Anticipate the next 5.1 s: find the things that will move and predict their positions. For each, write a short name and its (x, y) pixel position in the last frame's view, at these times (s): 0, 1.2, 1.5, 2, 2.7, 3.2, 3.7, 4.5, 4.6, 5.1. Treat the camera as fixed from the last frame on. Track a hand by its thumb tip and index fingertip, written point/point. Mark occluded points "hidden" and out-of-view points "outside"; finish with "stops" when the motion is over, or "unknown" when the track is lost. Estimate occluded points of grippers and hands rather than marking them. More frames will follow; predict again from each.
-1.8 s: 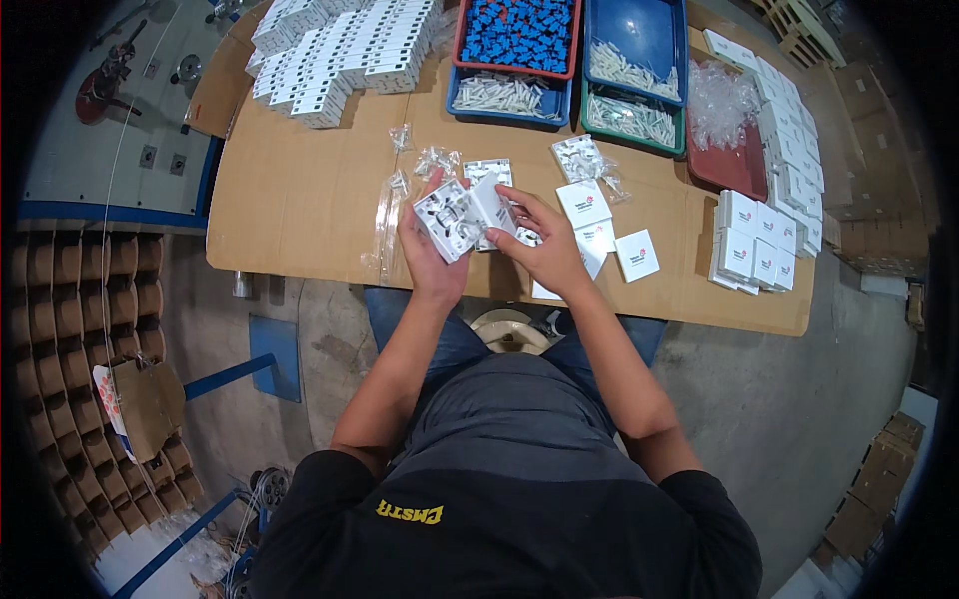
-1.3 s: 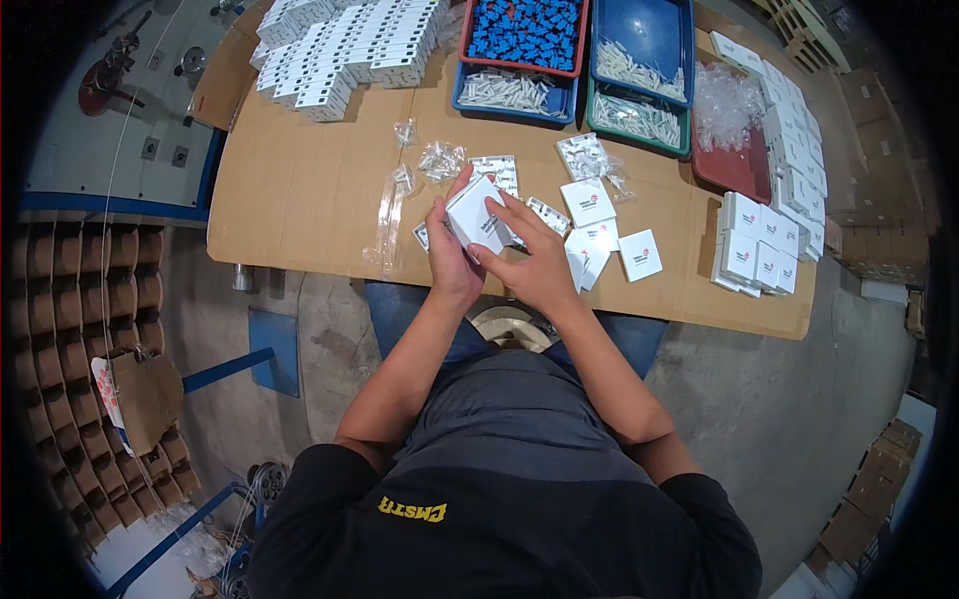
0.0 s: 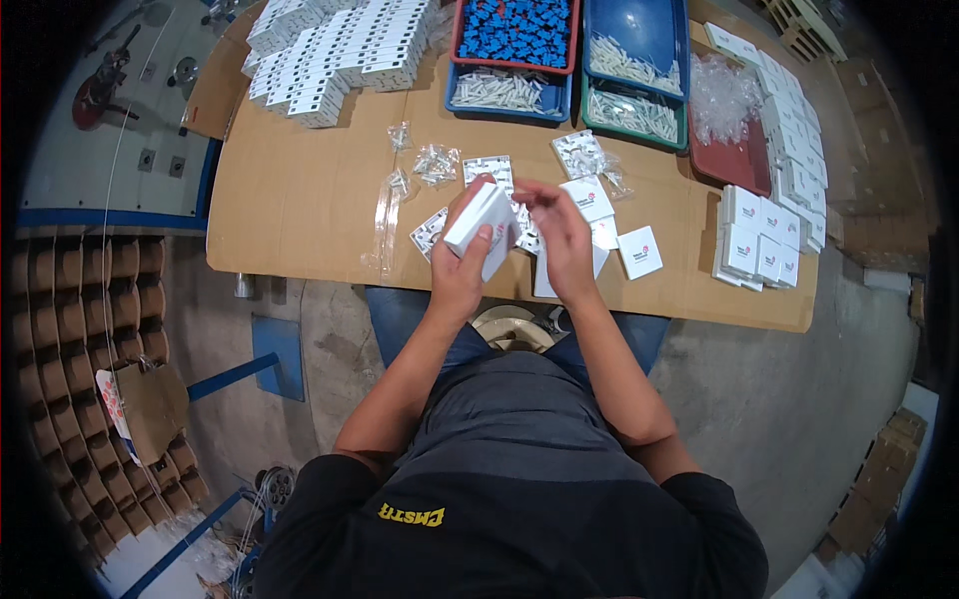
white square cover with logo: (484, 226) (546, 252) (567, 284) (794, 242) (794, 228) stops
white square cover with logo: (544, 276) (544, 276) (544, 276) (544, 276) (544, 276) (570, 263) (582, 253) (538, 250) stops
white square base with fittings: (468, 217) (531, 236) hidden hidden hidden hidden hidden hidden hidden hidden
left hand: (490, 228)/(481, 184) (536, 251)/(531, 236) (565, 266)/(556, 224) (503, 259)/(498, 236) (510, 241)/(494, 219) (519, 230)/(506, 213) (500, 230)/(517, 213) (507, 222)/(530, 207) (508, 224)/(530, 210) (511, 228)/(531, 215)
right hand: (528, 209)/(513, 195) (550, 274)/(561, 236) (565, 321)/(582, 257) (781, 236)/(798, 245) (586, 270)/(609, 240) (554, 290)/(571, 238) (559, 279)/(591, 233) (532, 289)/(539, 222) stops

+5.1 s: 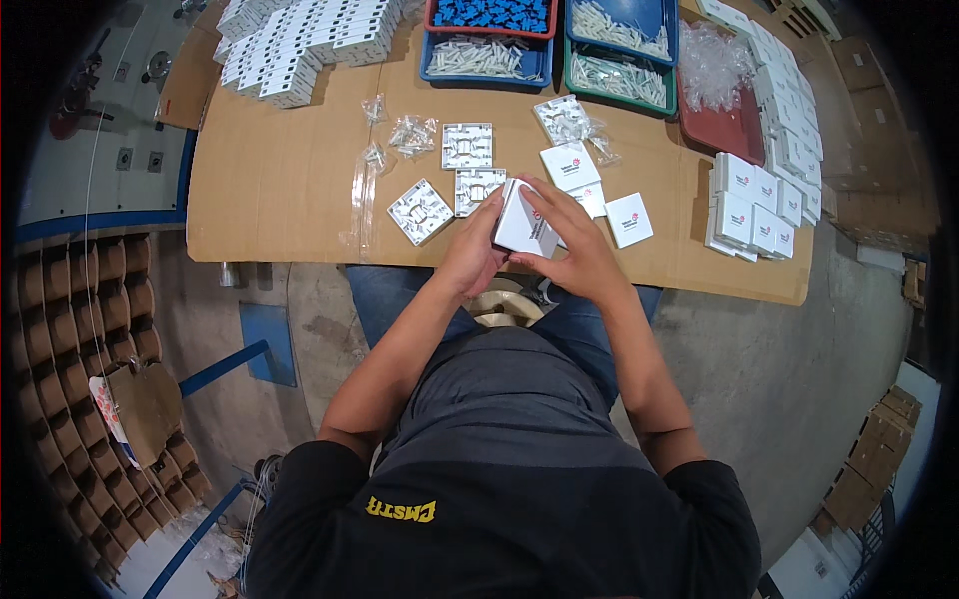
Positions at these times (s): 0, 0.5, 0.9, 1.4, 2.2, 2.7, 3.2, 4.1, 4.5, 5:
white square cover with logo: (526, 220) (534, 228) (531, 239) (531, 219) (705, 199) (773, 195) stops
white square cover with logo: (581, 223) (581, 223) (581, 223) (581, 223) (581, 223) (581, 223) (581, 223) (590, 211) (560, 225) (533, 219)
white square base with fittings: (503, 210) (512, 220) (525, 237) (544, 198) hidden hidden hidden hidden hidden hidden
white square base with fittings: (478, 192) (478, 192) (478, 192) (478, 192) (478, 192) (478, 192) (478, 192) (505, 221) (496, 224) (498, 227)
left hand: (494, 196)/(515, 182) (530, 236)/(530, 209) (538, 257)/(539, 237) (516, 223)/(511, 198) (526, 222)/(521, 197) (469, 237)/(469, 220) (463, 230)/(452, 186) (499, 240)/(493, 182) (472, 197)/(498, 181) (459, 192)/(505, 180)
right hand: (521, 261)/(524, 190) (535, 234)/(539, 185) (544, 187)/(543, 210) (552, 223)/(551, 207) (683, 216)/(726, 203) (752, 187)/(778, 200) (614, 227)/(625, 206) (620, 202)/(577, 188) (595, 199)/(543, 204) (527, 231)/(540, 198)

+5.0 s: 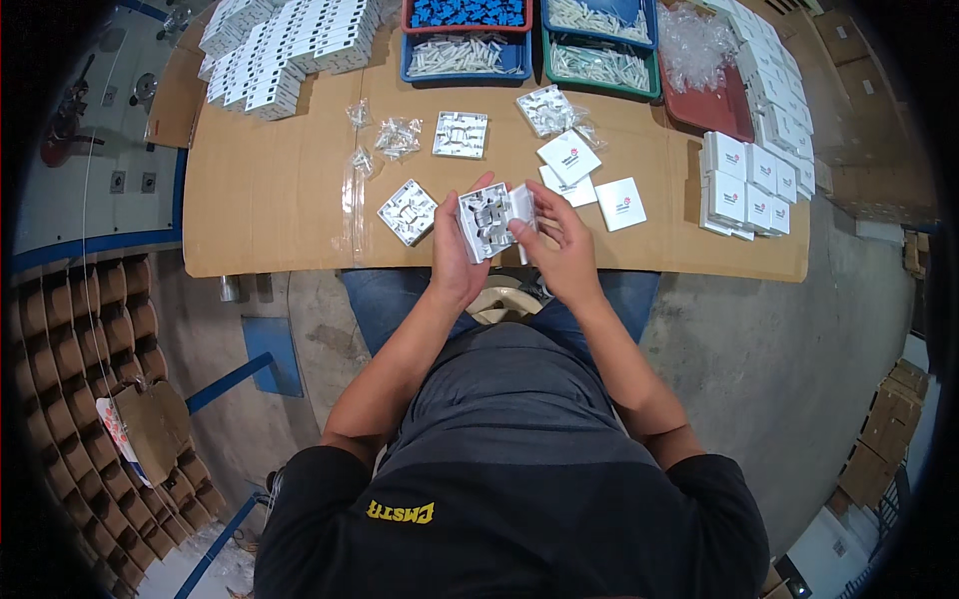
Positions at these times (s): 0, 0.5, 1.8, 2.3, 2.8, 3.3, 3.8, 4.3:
white square cover with logo: (520, 210) (499, 212) (519, 223) (541, 206) (675, 186) (765, 210) stops
white square base with fittings: (487, 222) (479, 206) (509, 215) hidden hidden hidden hidden hidden
white square base with fittings: (409, 211) (409, 211) (409, 211) (409, 211) (409, 211) (409, 211) (414, 212) (464, 219)
left hand: (445, 190)/(491, 175) (450, 189)/(494, 170) (525, 237)/(523, 191) (511, 214)/(509, 197) (523, 221)/(519, 198) (421, 247)/(377, 210) (431, 242)/(381, 204) (462, 248)/(428, 190)
right hand: (515, 223)/(527, 189) (485, 238)/(511, 191) (551, 162)/(531, 195) (539, 222)/(551, 199) (650, 214)/(680, 194) (746, 211)/(764, 216) (610, 213)/(630, 185) (645, 194)/(604, 163)

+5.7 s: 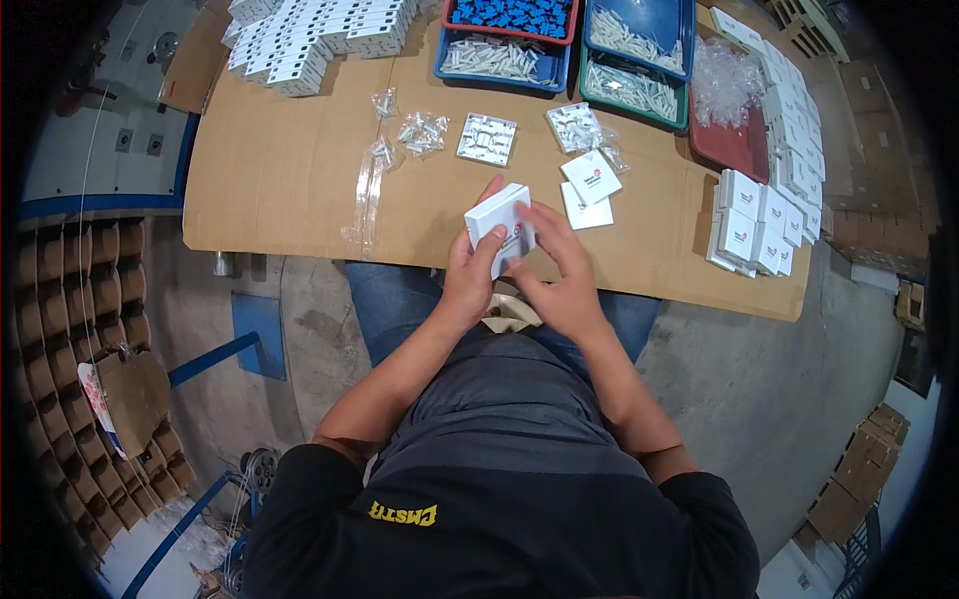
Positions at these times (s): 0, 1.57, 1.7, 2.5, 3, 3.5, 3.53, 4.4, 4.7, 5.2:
white square cover with logo: (505, 231) (547, 214) (541, 228) (709, 240) (781, 258) (789, 257) stops
white square cover with logo: (590, 177) (590, 177) (590, 177) (590, 177) (590, 177) (590, 177) (590, 177) (597, 211) (559, 201) (522, 215)
white square base with fittings: (489, 211) (543, 185) (539, 210) hidden hidden hidden hidden hidden hidden hidden
white square base with fittings: (485, 138) (485, 138) (485, 138) (485, 138) (485, 138) (485, 138) (485, 138) (499, 211) (508, 213) (501, 203)
left hand: (500, 225)/(501, 186) (522, 223)/(529, 211) (524, 229)/(527, 207) (558, 251)/(560, 229) (509, 263)/(512, 245) (475, 182)/(467, 133) (473, 173)/(466, 120) (485, 196)/(507, 173) (476, 185)/(513, 170) (479, 196)/(511, 163)
right hand: (517, 250)/(527, 207) (551, 245)/(557, 226) (554, 251)/(561, 233) (681, 261)/(719, 245) (772, 257)/(785, 261) (672, 207)/(686, 195) (640, 200)/(657, 185) (637, 199)/(584, 178) (562, 213)/(558, 181) (504, 238)/(533, 188)

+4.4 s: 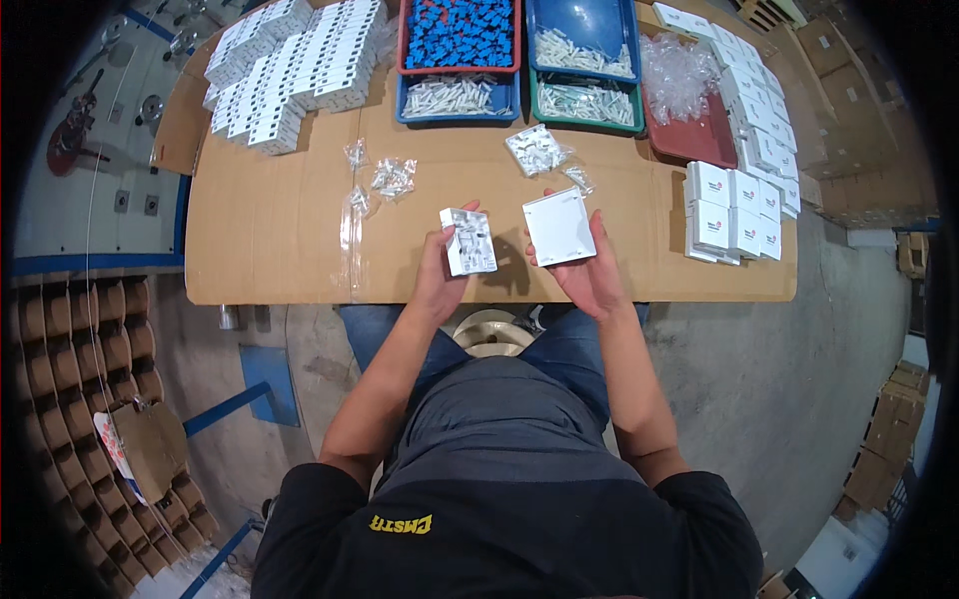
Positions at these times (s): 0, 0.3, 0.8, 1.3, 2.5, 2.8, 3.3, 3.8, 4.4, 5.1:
white square cover with logo: (559, 228) (518, 224) (483, 243) (484, 249) (712, 191) (713, 180) (720, 185) stops
white square cover with logo: (559, 223) (559, 223) (559, 223) (559, 223) (559, 223) (559, 223) (559, 223) (559, 223) (557, 230) (601, 215)
white square base with fittings: (535, 150) (535, 150) (535, 150) (535, 150) (535, 150) (535, 150) (535, 150) (535, 150) (538, 154) (492, 211)
left hand: (455, 229)/(475, 204) (443, 220)/(478, 201) (444, 230)/(473, 195) (485, 247)/(478, 203) (536, 276)/(529, 244) (515, 283)/(515, 259) (511, 285)/(512, 263) (506, 243)/(497, 213) (529, 184)/(519, 132) (459, 180)/(496, 158)
right hand: (597, 209)/(546, 197) (524, 234)/(519, 205) (473, 266)/(493, 216) (504, 249)/(510, 209) (683, 203)/(709, 192) (697, 190)/(720, 183) (690, 219)/(716, 196) (640, 215)/(666, 196) (540, 244)/(566, 212) (627, 214)/(589, 184)

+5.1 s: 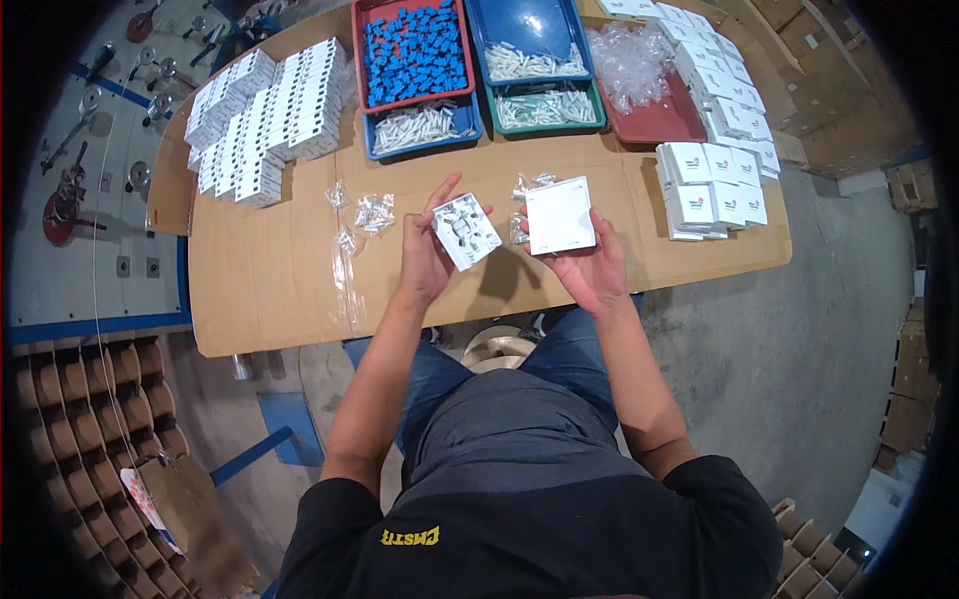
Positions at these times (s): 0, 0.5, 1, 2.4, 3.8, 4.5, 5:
white square cover with logo: (560, 216) (494, 236) (462, 256) (528, 263) hidden hidden hidden
white square base with fittings: (465, 231) (470, 255) (448, 253) (510, 247) hidden hidden hidden
left hand: (429, 207)/(462, 179) (434, 231)/(473, 219) (430, 237)/(465, 210) (520, 253)/(524, 252) (439, 285)/(440, 273) (256, 174)/(240, 160) (226, 114)/(222, 76)
right hand: (593, 209)/(553, 188) (502, 235)/(503, 211) (462, 282)/(475, 235) (528, 289)/(545, 251) (637, 224)/(638, 221) (280, 98)/(282, 70) (260, 84)/(258, 57)

